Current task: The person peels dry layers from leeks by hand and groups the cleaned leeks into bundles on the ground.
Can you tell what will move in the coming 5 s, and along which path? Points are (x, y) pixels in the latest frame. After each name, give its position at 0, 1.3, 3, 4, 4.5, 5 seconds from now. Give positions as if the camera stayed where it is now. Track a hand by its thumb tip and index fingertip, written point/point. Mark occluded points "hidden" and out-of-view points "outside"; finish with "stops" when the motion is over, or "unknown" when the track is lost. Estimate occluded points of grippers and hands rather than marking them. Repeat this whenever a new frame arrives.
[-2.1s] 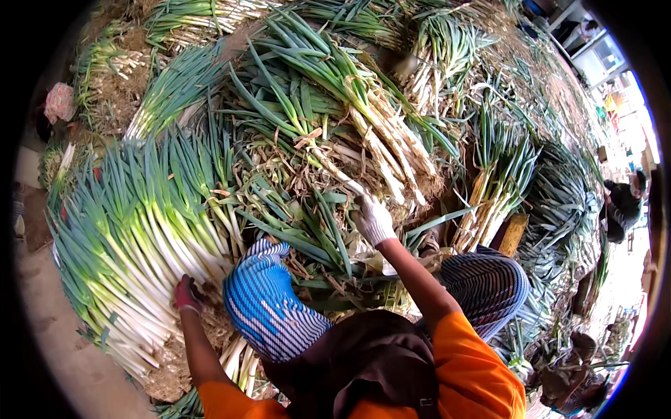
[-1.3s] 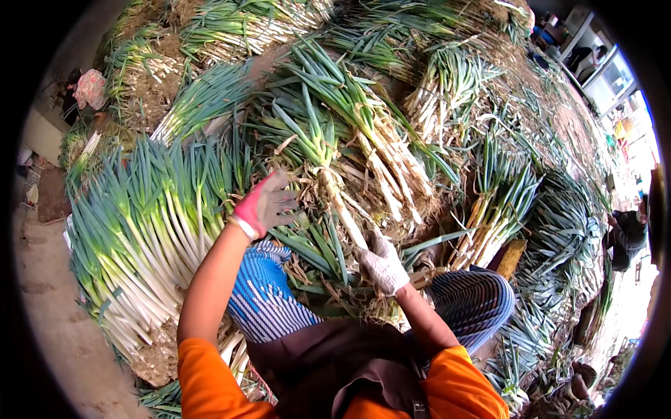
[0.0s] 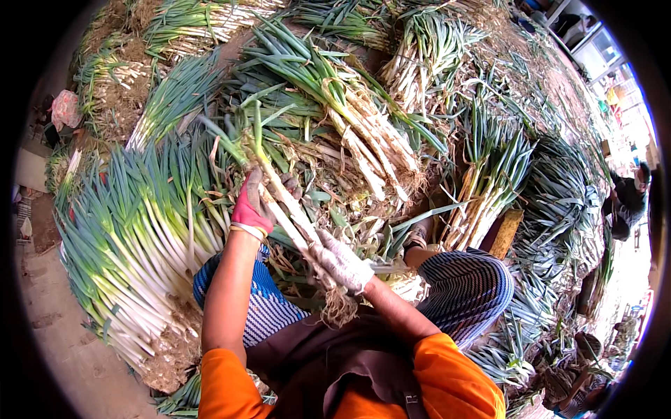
pair of unpeeled leeks: (275, 194) (486, 214) (491, 190) hidden hidden hidden
long thick leek: hidden hidden hidden (291, 150) (293, 176) (298, 225)
left hand: (257, 163)/(271, 168) (265, 182)/(274, 184) (281, 144)/(293, 147) (198, 140)/(213, 130) (247, 153)/(261, 153) (268, 153)/(284, 143)
right hand: (311, 253)/(309, 235) (465, 249)/(468, 254) (465, 243)/(472, 230) (328, 185)/(335, 175) (345, 235)/(352, 221) (314, 247)/(324, 220)

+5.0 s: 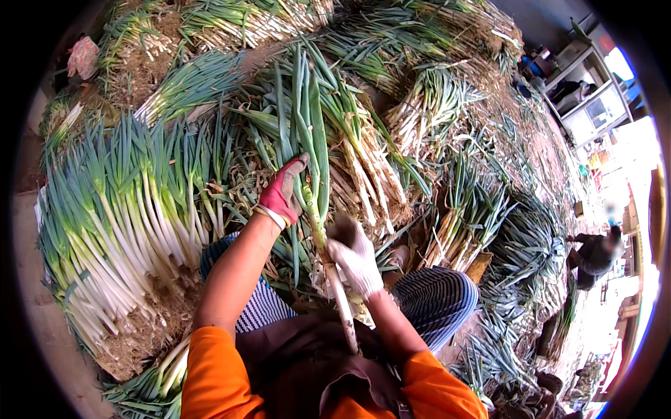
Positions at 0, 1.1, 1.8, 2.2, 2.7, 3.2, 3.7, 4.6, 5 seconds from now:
long thick leek: (317, 225) (331, 218) (378, 209) (380, 211) (373, 210) (374, 211) (365, 192) (327, 190) (350, 192)
left hand: (306, 156)/(319, 153) (314, 156)/(328, 160) (337, 154)/(352, 159) (355, 182)/(362, 188) (348, 182)/(355, 187) (348, 168)/(358, 181) (323, 138)/(337, 148) (304, 145)/(317, 156) (330, 164)/(333, 172)
right hand: (330, 245)/(339, 226) (342, 317)/(345, 310) (357, 215)/(363, 213) (361, 219)/(365, 213) (401, 243)/(398, 243) (415, 250)/(414, 238) (345, 267)/(335, 266) (465, 296)/(459, 282) (325, 258)/(337, 246)

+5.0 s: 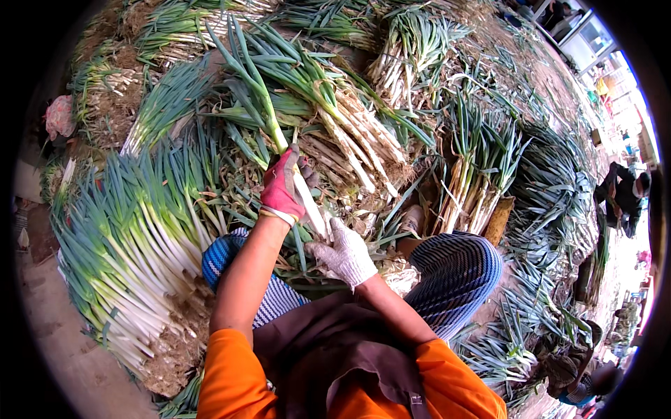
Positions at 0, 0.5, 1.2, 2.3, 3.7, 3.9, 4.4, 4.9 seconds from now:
long thick leek: (297, 178) (355, 225) (439, 254) (336, 270) (122, 248) (118, 251) hidden hidden
slender short-leaved leek: (260, 164) (260, 164) (260, 164) (260, 164) (286, 181) (275, 176) (247, 193) (457, 89)
left hand: (291, 146)/(298, 153) (334, 183)/(344, 194) (408, 203)/(405, 206) (247, 100)/(264, 112) (134, 278)/(131, 282) (156, 222)/(163, 219) (203, 132)/(221, 141) (481, 51)/(453, 39)
right hand: (311, 246)/(325, 228) (338, 290)/(335, 277) (385, 282)/(375, 275) (386, 325)/(386, 316) (328, 231)/(337, 218) (317, 219)/(318, 220) (345, 285)/(346, 272) (469, 207)/(465, 197)

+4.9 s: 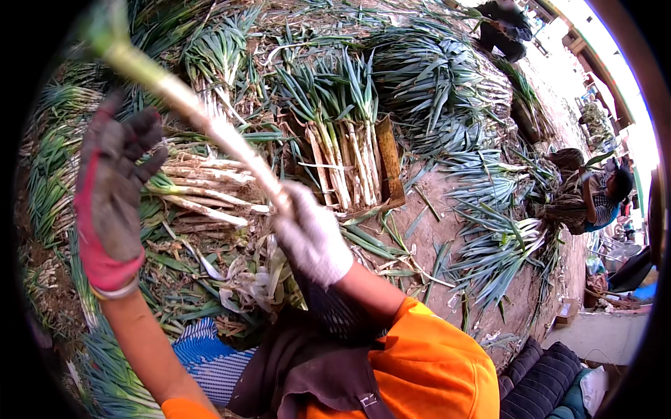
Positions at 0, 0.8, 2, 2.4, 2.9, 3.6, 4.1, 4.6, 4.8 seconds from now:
slender short-leaved leek: (194, 108) (282, 144) hidden hidden hidden hidden hidden hidden hidden
large leafy leek: hidden (153, 251) (174, 246) (159, 292) (162, 330) (151, 328) (145, 305) (162, 311) (149, 313)
left hand: (91, 142)/(121, 108) (111, 275)/(119, 264) (123, 283)/(130, 275) (151, 275)/(160, 271) (150, 277)/(154, 263) (133, 280)/(138, 270) (128, 273)/(140, 252) (160, 265)/(166, 256) (138, 269)/(152, 262)
right hand: (285, 194)/(277, 187) (284, 164)/(289, 157) (224, 262)/(228, 256) (245, 287)/(254, 276) (263, 342)/(264, 329) (310, 337)/(319, 327) (167, 288)/(161, 259) (177, 271)/(178, 272) (210, 298)/(208, 292)

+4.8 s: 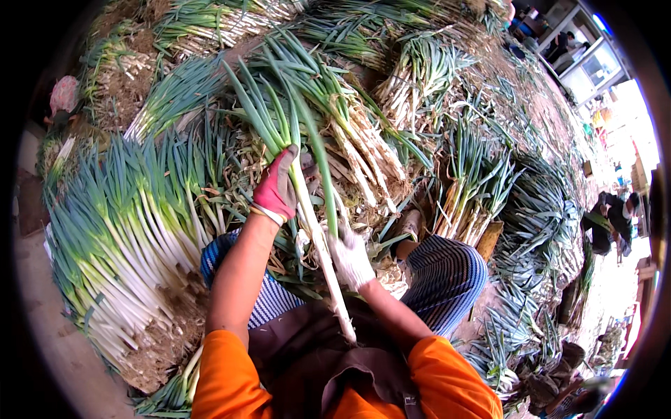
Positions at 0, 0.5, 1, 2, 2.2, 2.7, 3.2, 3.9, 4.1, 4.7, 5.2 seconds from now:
large leafy leek: (303, 197) (265, 187) (252, 173) (172, 182) (98, 219) hidden hidden hidden hidden hidden hidden
thin curved leek: (335, 197) (335, 197) (335, 197) (335, 197) (333, 183) (304, 173) (202, 142) (227, 156) (228, 159) (263, 175) (222, 157)
bunch of rooted leeks: hidden hidden hidden hidden hidden hidden hidden hidden hidden (278, 194) (238, 162)
leafy unpeeled leek: hidden hidden hidden hidden hidden hidden (341, 113) (311, 122) (295, 143) stops
left hand: (291, 150)/(307, 159) (237, 127)/(252, 133) (225, 128)/(241, 130) (151, 125)/(168, 125) (91, 200)/(98, 201) (224, 171)/(234, 182) (220, 145)/(233, 130) (235, 145)/(248, 139) (242, 144)/(252, 138) (262, 149)/(282, 152) (226, 128)/(251, 116)
right hand: (328, 233)/(324, 226) (364, 319)/(371, 314) (307, 268)/(307, 248) (348, 301)/(348, 290) (354, 245)/(366, 226) (305, 226)/(307, 223) (358, 171)/(377, 151) (306, 201)/(308, 181) (341, 176)/(356, 155) (290, 215)/(285, 207) (315, 189)/(328, 171)

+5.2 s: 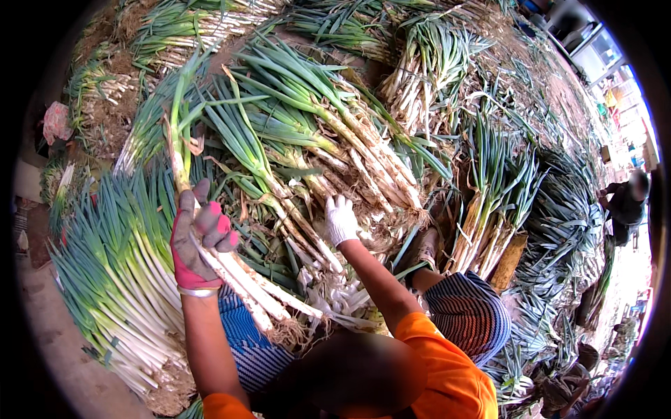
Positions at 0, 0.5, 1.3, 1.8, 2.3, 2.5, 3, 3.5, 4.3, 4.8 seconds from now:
bunch of rooted leeks: (207, 243) (253, 231) (173, 243) (193, 252) (227, 249) (241, 249) (277, 235) (223, 246) (217, 231) (230, 233)
handful of leafy leeks: (338, 124) (338, 124) (336, 146) (308, 191) (302, 186) (296, 193) hidden hidden hidden hidden
dirt-streaked leek: hidden hidden hidden hidden hidden hidden (349, 123) (340, 131) (288, 171) (288, 171)
dirt-streaked leek: hidden hidden hidden hidden hidden hidden hidden hidden (319, 153) (281, 194)
left hand: (185, 198)/(209, 181) (247, 201)/(260, 199) (157, 216)/(189, 185) (174, 214)/(201, 187) (218, 213)/(239, 200) (238, 215)/(252, 207) (275, 223)/(287, 219) (208, 220)/(227, 213) (209, 216)/(221, 201) (215, 222)/(230, 211)
right hand: (318, 220)/(332, 197) (351, 206)/(360, 197) (360, 172)/(375, 162) (322, 229)/(327, 214) (322, 218)/(324, 200) (314, 215)/(318, 198) (262, 186)/(267, 180) (335, 186)/(351, 165) (329, 179)/(345, 159) (301, 243)/(302, 223)

